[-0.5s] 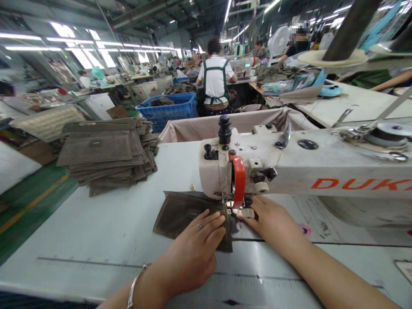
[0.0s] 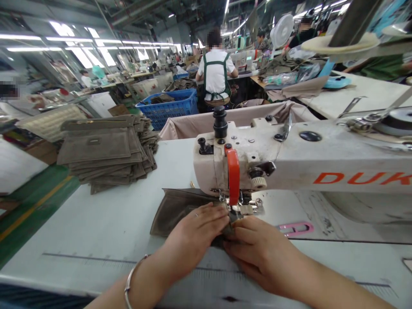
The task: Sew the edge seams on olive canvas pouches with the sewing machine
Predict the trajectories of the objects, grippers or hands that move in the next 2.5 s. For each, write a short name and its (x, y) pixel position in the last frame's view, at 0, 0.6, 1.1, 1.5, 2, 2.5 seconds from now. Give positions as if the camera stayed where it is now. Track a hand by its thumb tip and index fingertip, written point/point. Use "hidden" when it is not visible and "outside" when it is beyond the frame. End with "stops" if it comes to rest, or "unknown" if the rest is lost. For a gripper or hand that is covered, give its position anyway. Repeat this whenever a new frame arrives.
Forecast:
olive canvas pouch: (189, 215) (192, 208) (195, 207) (194, 206) (191, 195) (190, 181)
left hand: (215, 230)/(230, 220) (221, 232)/(231, 224) (222, 238)/(231, 236) (225, 240)/(232, 238) (220, 227)/(228, 227) (218, 204)/(225, 203)
right hand: (233, 255)/(221, 254) (237, 251)/(227, 250) (242, 246)/(232, 247) (243, 243)/(232, 245) (241, 234)/(224, 228) (236, 225)/(227, 213)

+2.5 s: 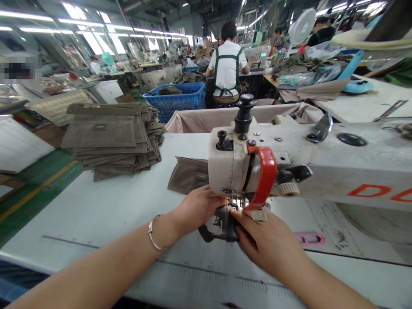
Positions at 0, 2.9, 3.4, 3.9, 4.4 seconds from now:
olive canvas pouch: (195, 177) (206, 246) (207, 251) stops
left hand: (222, 204)/(229, 204) outside/(220, 297) outside outside outside
right hand: (241, 228)/(231, 214) outside outside outside outside

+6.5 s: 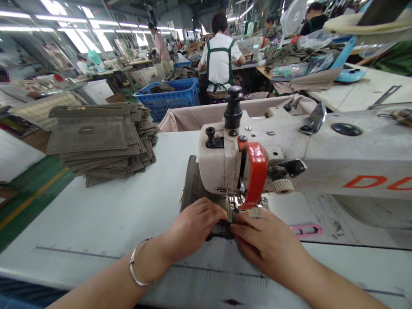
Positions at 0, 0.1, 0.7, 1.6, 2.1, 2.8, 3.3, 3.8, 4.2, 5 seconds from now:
olive canvas pouch: (196, 191) (197, 191) (196, 190) (198, 178) (196, 170) (193, 228) (192, 228) (191, 223) (191, 217) (189, 203)
left hand: (216, 219)/(229, 219) (216, 219)/(229, 219) (216, 219)/(228, 219) (223, 211)/(228, 213) (221, 198)/(227, 198) (231, 235)/(236, 217) (229, 262)/(235, 239) (226, 255)/(236, 242) (223, 244)/(231, 233) (222, 230)/(231, 216)
right hand: (241, 235)/(230, 233) (242, 233)/(235, 235) (241, 235)/(228, 229) (240, 225)/(229, 212) (240, 223)/(231, 211) (245, 225)/(231, 216) (245, 241)/(237, 243) (244, 237)/(228, 230) (247, 230)/(232, 227) (246, 230)/(228, 214)

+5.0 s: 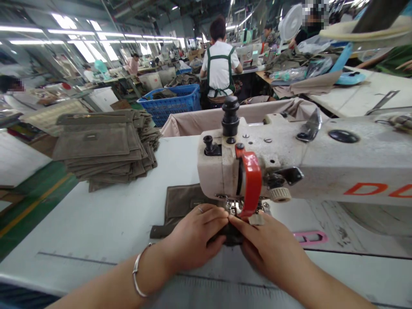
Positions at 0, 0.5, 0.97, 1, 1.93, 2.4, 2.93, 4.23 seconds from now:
olive canvas pouch: (190, 208) (189, 191) (188, 196) (188, 196) (190, 190) (189, 190) hidden hidden
left hand: (223, 236)/(232, 222) (220, 216)/(226, 210) (225, 221)/(229, 216) (226, 222)/(230, 217) (226, 210)/(227, 214) (226, 209)/(228, 209) (219, 207)/(225, 208) outside
right hand: (248, 237)/(229, 219) (249, 226)/(242, 223) (245, 223)/(242, 224) (244, 225)/(238, 223) (242, 218)/(233, 212) (242, 218)/(233, 211) (239, 218)/(228, 212) unknown

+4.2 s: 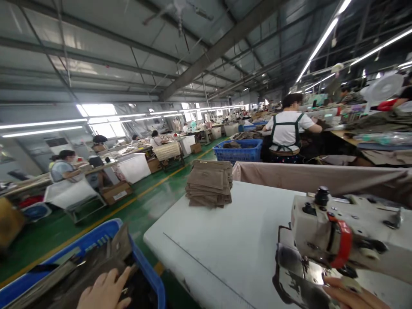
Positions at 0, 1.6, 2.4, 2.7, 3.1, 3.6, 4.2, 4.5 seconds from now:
olive canvas pouch: hidden (247, 274) outside outside outside (262, 256) (265, 260) (265, 260)
left hand: (127, 282)/(138, 263) (249, 271)/(250, 248) (288, 305)/(287, 302) outside/(287, 307) outside/(276, 308) (298, 250)/(298, 247) (299, 275)/(313, 274) (300, 277)/(314, 275)

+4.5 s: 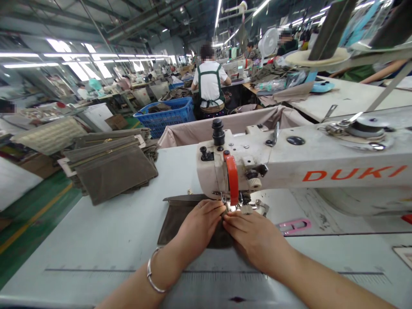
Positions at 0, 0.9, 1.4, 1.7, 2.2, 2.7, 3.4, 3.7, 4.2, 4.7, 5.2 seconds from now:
olive canvas pouch: (192, 221) (192, 222) (195, 221) (193, 218) (194, 207) (196, 207) (193, 201) (191, 193) (190, 187) (191, 242) (193, 266)
left hand: (220, 218)/(229, 210) (226, 242)/(229, 214) (216, 236)/(229, 222) (224, 239)/(237, 230) (224, 232)/(233, 226) (225, 233)/(232, 233) (225, 227)/(230, 228) (225, 214)/(228, 218) (222, 203)/(225, 203) (217, 220)/(229, 216) (215, 220)/(229, 222)
right hand: (233, 233)/(223, 225) (260, 239)/(233, 228) (244, 230)/(239, 229) (241, 253)/(231, 255) (241, 246)/(228, 243) (245, 243)/(233, 242) (243, 242)/(227, 232) (240, 232)/(229, 218) (238, 229)/(230, 214) (240, 231)/(229, 216) (239, 234)/(227, 224)

